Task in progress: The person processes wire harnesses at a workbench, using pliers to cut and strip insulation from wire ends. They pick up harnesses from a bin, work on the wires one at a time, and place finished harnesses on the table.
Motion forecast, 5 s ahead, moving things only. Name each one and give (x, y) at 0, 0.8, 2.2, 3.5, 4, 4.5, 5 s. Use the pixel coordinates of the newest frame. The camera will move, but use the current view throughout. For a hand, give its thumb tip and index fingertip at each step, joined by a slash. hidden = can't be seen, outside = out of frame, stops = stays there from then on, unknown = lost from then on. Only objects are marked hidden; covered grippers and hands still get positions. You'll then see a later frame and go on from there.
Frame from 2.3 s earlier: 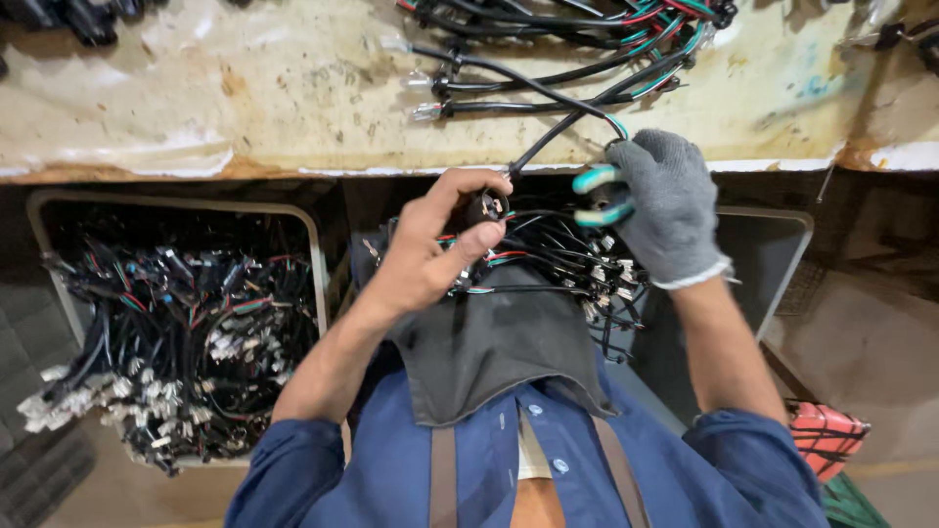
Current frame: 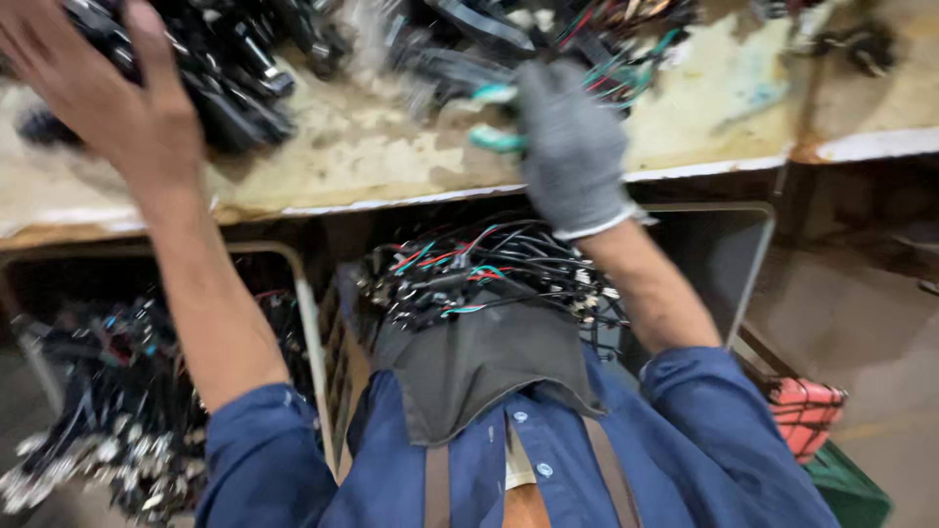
teal-handled pliers: (503, 117) (572, 201) (561, 264) (684, 118) (606, 182) (526, 332) (636, 358)
black ignition switch: hidden (363, 174) (484, 257) hidden hidden hidden hidden
black wire harness: hidden (590, 69) (444, 175) hidden hidden hidden hidden
black ignition switch: (47, 126) (47, 126) (47, 126) (142, 127) (207, 179) (489, 269) (497, 277)
black wire harness: hidden hidden hidden (563, 133) (509, 216) (474, 225) (469, 242)
left hand: (175, 7)/outside (336, 234)/(333, 175) (504, 252)/(513, 232) (166, 150)/(97, 115) (180, 194)/(215, 143) (515, 273)/(527, 243) (520, 284)/(524, 247)
right hand: (535, 101)/(532, 54) (584, 194)/(599, 148) (526, 248)/(537, 239) (690, 97)/(712, 86) (608, 177)/(622, 152) (533, 274)/(531, 266) (562, 291)/(567, 274)

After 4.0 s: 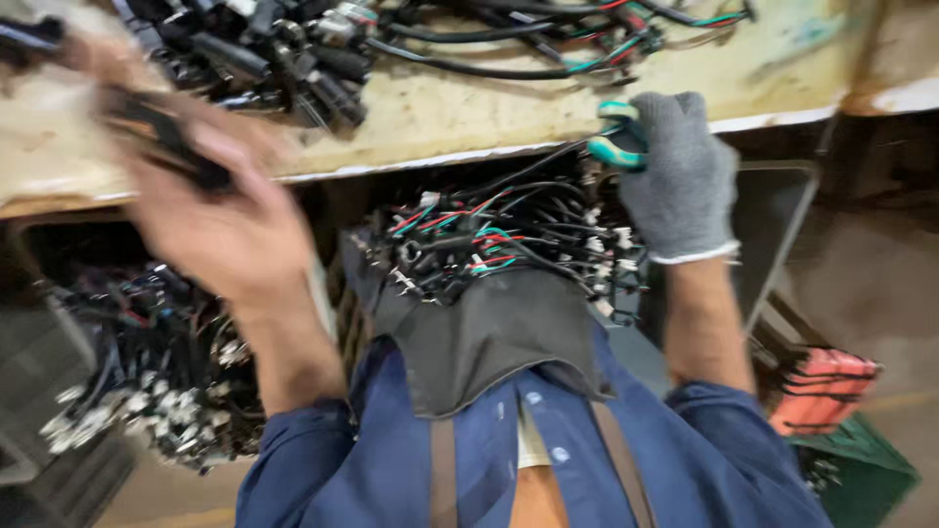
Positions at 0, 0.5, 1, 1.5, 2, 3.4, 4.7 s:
teal-handled pliers: (621, 136) (528, 300) (639, 331) (740, 250) (756, 61) (547, 286) (587, 150)
black ignition switch: (173, 142) (481, 236) (487, 245) (491, 258) (449, 249) hidden hidden
black wire harness: (514, 176) (472, 187) (463, 206) (450, 210) (541, 260) hidden hidden
left hand: (146, 159)/(182, 102) (512, 240)/(527, 207) (517, 251)/(523, 212) (521, 269)/(521, 224) (437, 289)/(477, 256) (528, 235)/(537, 186) (388, 219)/(411, 189)
right hand: (624, 130)/(639, 102) (538, 239)/(535, 230) (564, 259)/(569, 241) (558, 210)/(570, 194) (755, 60)/(759, 43) (542, 214)/(544, 204) (556, 149)/(559, 117)

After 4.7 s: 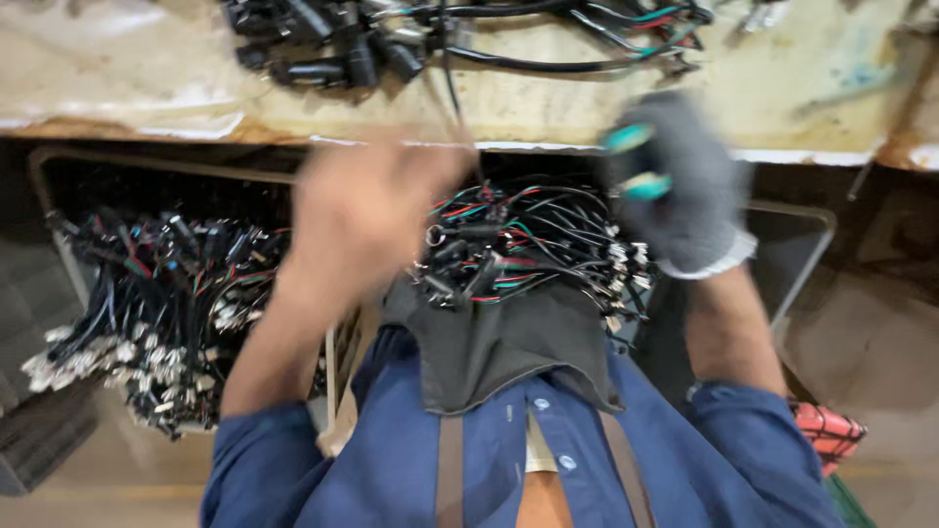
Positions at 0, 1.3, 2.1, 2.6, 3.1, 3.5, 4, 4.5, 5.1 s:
teal-handled pliers: (635, 161) (784, 271) (536, 211) (642, 129) (666, 141) (619, 162) (720, 128) (602, 207) (751, 117)
black ignition switch: hidden (528, 238) (475, 279) hidden hidden hidden hidden hidden hidden
black ignition switch: hidden hidden hidden (373, 83) (497, 218) (524, 262) (518, 220) (503, 231) (539, 268)
black wire harness: hidden hidden hidden (556, 59) (686, 48) (666, 38) (660, 60) (534, 102) (529, 111)
left hand: (428, 199)/(459, 171) (543, 263)/(555, 211) (435, 316)/(470, 306) (418, 114)/(382, 64) (506, 226)/(501, 198) (554, 270)/(554, 232) (518, 240)/(539, 206) (520, 239)/(521, 203) (531, 289)/(566, 235)
right hand: (603, 157)/(613, 124) (643, 204)/(619, 172) (524, 209)/(533, 166) (647, 132)/(676, 105) (619, 127)/(672, 107) (632, 140)/(643, 117) (645, 131)/(660, 121) (538, 241)/(545, 215) (677, 134)/(701, 99)

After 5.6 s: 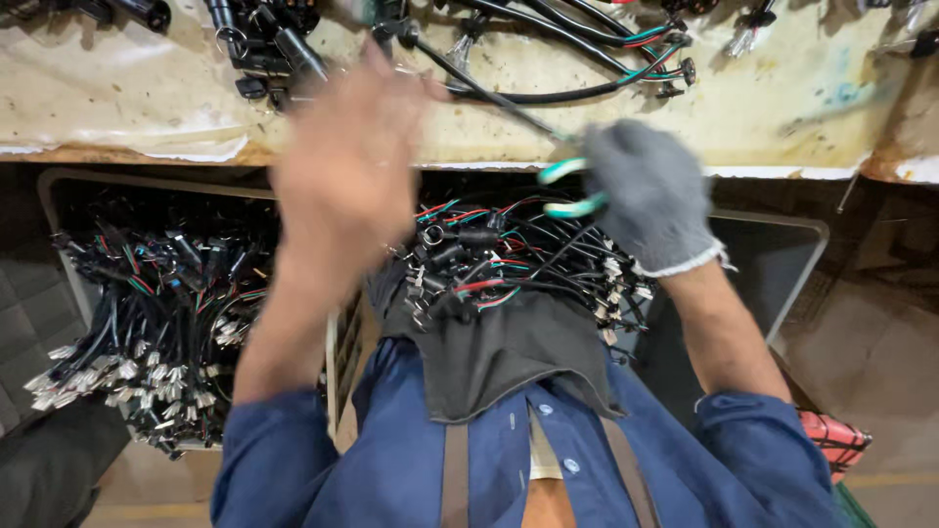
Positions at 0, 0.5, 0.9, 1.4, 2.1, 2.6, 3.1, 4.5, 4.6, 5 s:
teal-handled pliers: (572, 188) (595, 176) (704, 156) (683, 269) (625, 207) (594, 173) (594, 159) (663, 62) (653, 64) (598, 191)
black ignition switch: hidden outside (514, 214) (498, 227) (468, 241) hidden hidden hidden hidden hidden
black wire harness: (484, 91) (618, 47) (624, 83) (427, 118) (568, 151) hidden hidden hidden hidden hidden
black wire harness: hidden hidden hidden hidden hidden (514, 76) (604, 48) (564, 278) (554, 288) hidden
black wire harness: (543, 98) (543, 98) (543, 98) (543, 98) (543, 98) (543, 98) (543, 98) (543, 98) (543, 98) (480, 143)
left hand: (408, 137)/(434, 101) (370, 34)/outside (522, 230)/(538, 200) (516, 235)/(524, 212) (462, 269)/(487, 232) (398, 79)/(429, 18) unknown
right hand: (612, 163)/(604, 119) (607, 169)/(621, 148) (613, 167)/(629, 177) (567, 237)/(577, 238) unknown

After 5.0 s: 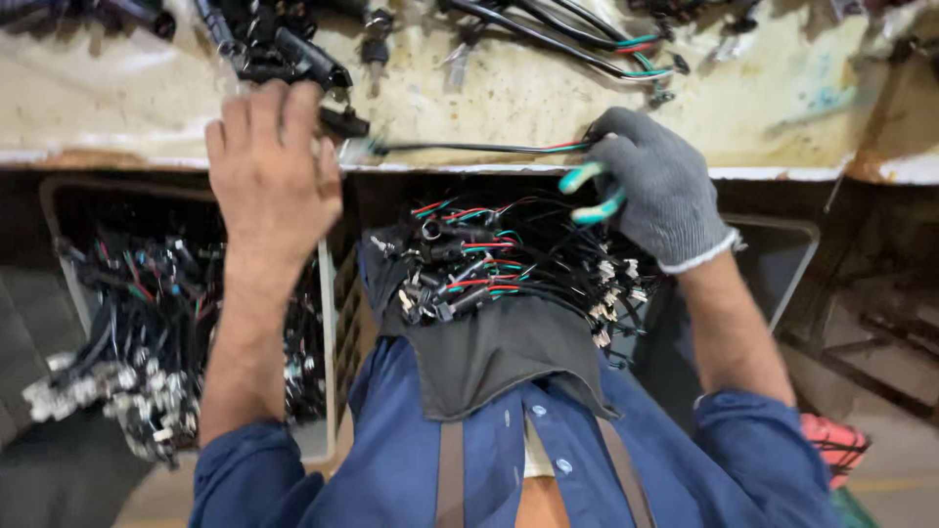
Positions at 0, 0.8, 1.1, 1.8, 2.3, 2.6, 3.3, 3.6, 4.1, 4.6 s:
teal-handled pliers: (593, 194) (661, 160) (582, 228) (660, 134) (568, 174) (604, 100) (583, 166) (660, 166) (764, 270) (612, 148)
black ignition switch: (332, 120) (513, 220) (510, 228) (527, 256) hidden hidden hidden hidden hidden hidden
black wire harness: (477, 147) (515, 48) (440, 150) (480, 148) hidden hidden hidden hidden hidden hidden
black ignition switch: hidden hidden hidden hidden (323, 69) (309, 56) (489, 199) (489, 219) (499, 241) (462, 279)
black wire harness: hidden hidden hidden hidden (519, 66) (533, 59) (527, 56) (548, 66) (437, 127) hidden
black wire harness: hidden hidden hidden hidden hidden hidden hidden hidden (563, 80) (544, 61)
left hand: (325, 146)/(314, 102) (524, 236)/(541, 207) (529, 232)/(535, 206) (522, 276)/(541, 210) (331, 85)/(336, 35) (349, 84)/(312, 22) (491, 216)/(504, 183) (506, 225)/(523, 201) (521, 245)/(526, 220) (434, 236)/(443, 193)
right hand: (596, 181)/(588, 153) (591, 166)/(604, 150) (535, 228)/(545, 229) (575, 168)/(581, 139) (605, 135)/(601, 110) (637, 111)/(644, 75) (597, 165)/(601, 140) (589, 178)/(595, 184) (560, 229)/(571, 209) (613, 153)/(631, 104)

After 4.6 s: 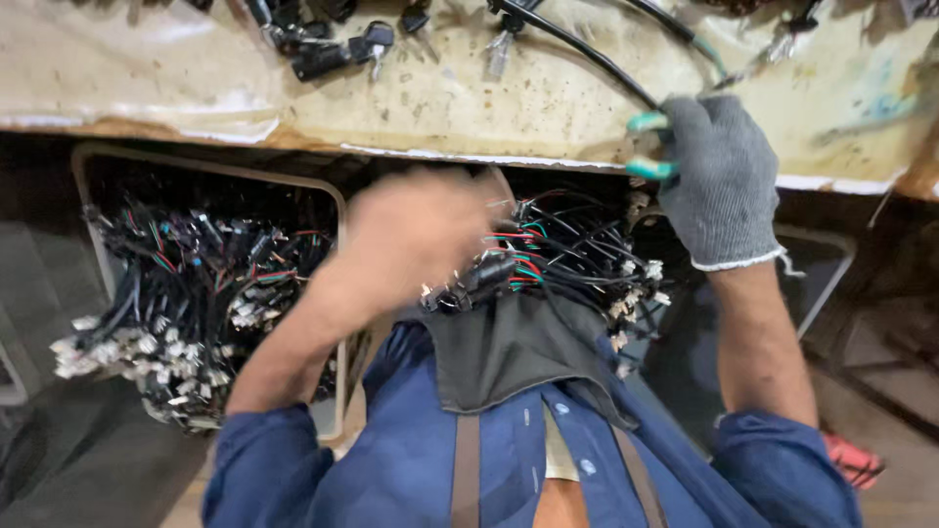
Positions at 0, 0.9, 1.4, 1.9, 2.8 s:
teal-handled pliers: (650, 147) (713, 164) (718, 119) (793, 262) (644, 168)
black ignition switch: (323, 60) (495, 189) (525, 207) (521, 229) hidden
black wire harness: (587, 51) (620, 61) (608, 63) (441, 191) (544, 275)
black wire harness: (668, 22) (668, 22) (668, 22) (650, 29) (623, 38)
left hand: (458, 227)/(470, 184) (509, 187)/(516, 185) (528, 215)/(546, 191) (543, 241)/(553, 217) (338, 24)/outside
right hand: (650, 153)/(675, 102) (695, 145)/(711, 124) (653, 140)/(686, 133) (587, 214)/(603, 191) (653, 160)/(667, 139)

